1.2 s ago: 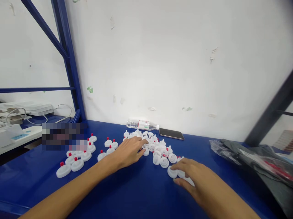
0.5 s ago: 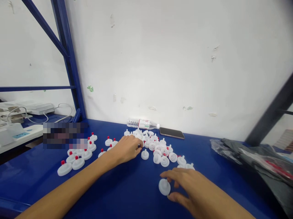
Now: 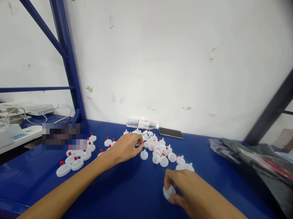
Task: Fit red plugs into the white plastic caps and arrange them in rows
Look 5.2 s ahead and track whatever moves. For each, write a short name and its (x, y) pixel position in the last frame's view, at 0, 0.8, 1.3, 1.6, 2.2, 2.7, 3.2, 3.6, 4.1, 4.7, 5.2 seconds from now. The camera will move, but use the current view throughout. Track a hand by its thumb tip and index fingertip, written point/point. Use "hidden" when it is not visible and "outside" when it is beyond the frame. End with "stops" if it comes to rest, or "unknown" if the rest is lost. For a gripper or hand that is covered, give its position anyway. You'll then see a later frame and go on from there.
white plastic cap: (169, 192) (163, 192) (159, 188) (154, 190) (117, 163) (115, 161) (113, 159) stops
white plastic cap: (144, 155) (144, 155) (144, 155) (144, 155) (144, 155) (144, 155) (146, 154) (144, 156) (140, 170) (124, 164) (119, 164)
red plug: hidden (165, 184) (161, 184) (159, 184) (117, 155) (115, 154) stops
left hand: (141, 146)/(142, 147) (168, 188)/(173, 189) (164, 195)/(172, 199) (159, 187)/(166, 194) (117, 156)/(122, 156) (125, 153)/(127, 150) (141, 170)/(149, 158) (138, 174)/(150, 162) (124, 201)/(150, 177) (115, 196)/(132, 171) (122, 180)/(129, 163)
right hand: (175, 195)/(166, 190) (168, 193)/(159, 150) (172, 198)/(158, 151) (165, 199)/(156, 155) (181, 142)/(177, 143) (177, 152)/(177, 156) (176, 151)/(177, 156) (176, 140)/(172, 140) (141, 167)/(138, 169) (150, 153)/(147, 147) (157, 163)/(156, 157)

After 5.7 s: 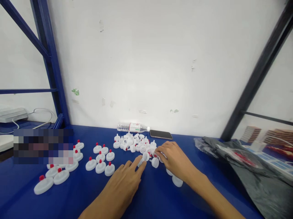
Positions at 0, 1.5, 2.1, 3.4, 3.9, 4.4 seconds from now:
white plastic cap: (145, 158) (141, 176) (140, 179) (139, 180) (133, 179) (88, 178)
red plug: hidden (149, 161) (147, 166) (139, 174) hidden hidden
left hand: (133, 176)/(145, 164) (138, 179)/(144, 174) (135, 182)/(141, 164) (133, 181)/(140, 156) (131, 170)/(135, 175) (94, 161)/(98, 166)
right hand: (157, 152)/(155, 156) (148, 165)/(148, 162) (143, 173)/(145, 169) (138, 177)/(134, 170) (142, 172)/(144, 165) (149, 163)/(150, 160)

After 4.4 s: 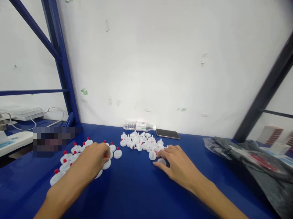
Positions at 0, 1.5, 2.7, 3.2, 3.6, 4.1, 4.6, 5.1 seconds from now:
white plastic cap: (161, 162) (148, 175) (145, 173) (146, 178) (137, 173) (123, 164) stops
white plastic cap: hidden hidden hidden hidden (172, 156) (165, 152) (148, 172) (146, 175)
red plug: hidden hidden (150, 165) (147, 170) (136, 166) (124, 161) stops
left hand: (104, 158)/(106, 162) (145, 178)/(148, 179) (140, 176)/(145, 172) (137, 170)/(143, 168) (132, 165)/(135, 173) (130, 157)/(131, 152) (150, 175)/(151, 169) (145, 179)/(150, 177)
right hand: (156, 162)/(157, 159) (157, 161)/(155, 161) (149, 167)/(150, 167) (145, 176)/(143, 169) (168, 145)/(167, 147) (164, 150)/(164, 151) (172, 141)/(171, 145) (172, 147)/(175, 155)

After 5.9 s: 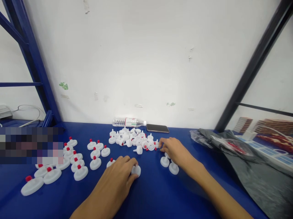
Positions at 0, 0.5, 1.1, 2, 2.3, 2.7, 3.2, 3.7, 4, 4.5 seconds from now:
white plastic cap: (136, 171) (136, 171) (136, 172) (108, 168) (106, 166) stops
white plastic cap: (139, 150) (139, 150) (139, 150) (139, 158) (139, 154) (130, 159) (129, 172) (131, 172) (133, 175) (134, 174)
red plug: hidden (145, 145) (136, 165) (108, 160) hidden hidden hidden hidden (103, 162) (103, 162)
red plug: hidden hidden hidden hidden hidden hidden hidden (137, 155) (133, 170) hidden
left hand: (133, 172)/(137, 171) (133, 172)/(139, 161) (133, 173)/(134, 147) (109, 160)/(115, 156) (126, 152)/(121, 147) (131, 160)/(131, 152) (128, 175)/(132, 171) (128, 175)/(134, 154) (130, 177)/(134, 146) (135, 166)/(137, 166)
right hand: (165, 148)/(161, 150) (150, 145)/(146, 144) (133, 170)/(131, 157) (143, 162)/(134, 156) (140, 161)/(137, 151) (145, 153)/(140, 144) (150, 151)/(149, 154) (140, 158)/(135, 158) (133, 171)/(131, 174) (141, 165)/(139, 153)

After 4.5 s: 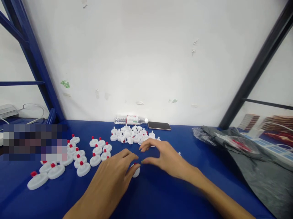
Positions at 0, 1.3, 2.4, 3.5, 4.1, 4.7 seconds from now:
white plastic cap: (136, 171) (105, 167) stops
white plastic cap: hidden (145, 171) (140, 171) (124, 161) (117, 160) (114, 160)
white plastic cap: (166, 158) (166, 158) hidden (166, 159) (153, 166) (150, 161)
red plug: hidden (169, 147) (140, 164) hidden hidden (115, 155)
red plug: hidden hidden hidden hidden (166, 147) (157, 146)
left hand: (136, 163)/(138, 162) (146, 173)/(146, 156) (143, 170)/(144, 158) (122, 155)/(126, 162) (115, 153)/(119, 152) (145, 178)/(154, 164)
right hand: (142, 162)/(140, 150) (164, 138)/(165, 142) (142, 164)/(136, 166) (162, 151)/(164, 154) (167, 140)/(168, 143) (159, 144)/(157, 146)

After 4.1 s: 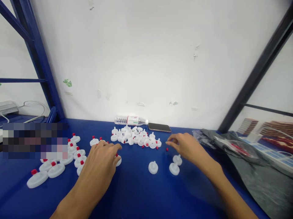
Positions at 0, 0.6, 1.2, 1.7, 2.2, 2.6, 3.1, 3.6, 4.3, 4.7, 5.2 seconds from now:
white plastic cap: (153, 167) (150, 163) (147, 162) (148, 163) (130, 156) (128, 155) (127, 155) (127, 155) (127, 153) (119, 148) (119, 148)
white plastic cap: (174, 168) (174, 168) (174, 168) (174, 168) (174, 168) (163, 170) (154, 169) (147, 163) (135, 158) (123, 155) (123, 155)
white plastic cap: (177, 160) (177, 160) (177, 160) (177, 160) (177, 160) hidden hidden hidden hidden (170, 162) (156, 171)
red plug: (167, 149) (157, 147) (148, 156) (150, 159) (130, 150) (129, 150) (127, 149) (127, 149) (127, 149) (119, 143) (120, 143)
red plug: hidden hidden hidden hidden hidden hidden hidden (149, 156) (135, 153) (122, 150) (123, 150)
left hand: (116, 153)/(119, 152) (145, 179)/(154, 165) (143, 179)/(152, 163) (144, 181)/(154, 165) (131, 168)/(134, 156) (134, 165)/(135, 149) (150, 184)/(161, 173) (145, 177)/(153, 165) (137, 171)/(139, 158) (128, 164)/(127, 158) (151, 185)/(153, 162)
right hand: (168, 142)/(168, 145) (160, 145)/(157, 147) (151, 154)/(145, 160) (148, 156)/(146, 156) (162, 142)/(168, 152) (160, 164)/(162, 167) (159, 148)/(156, 148) (150, 153)/(150, 158) (152, 141)/(157, 153) (159, 151)/(168, 159) (159, 143)/(156, 140)

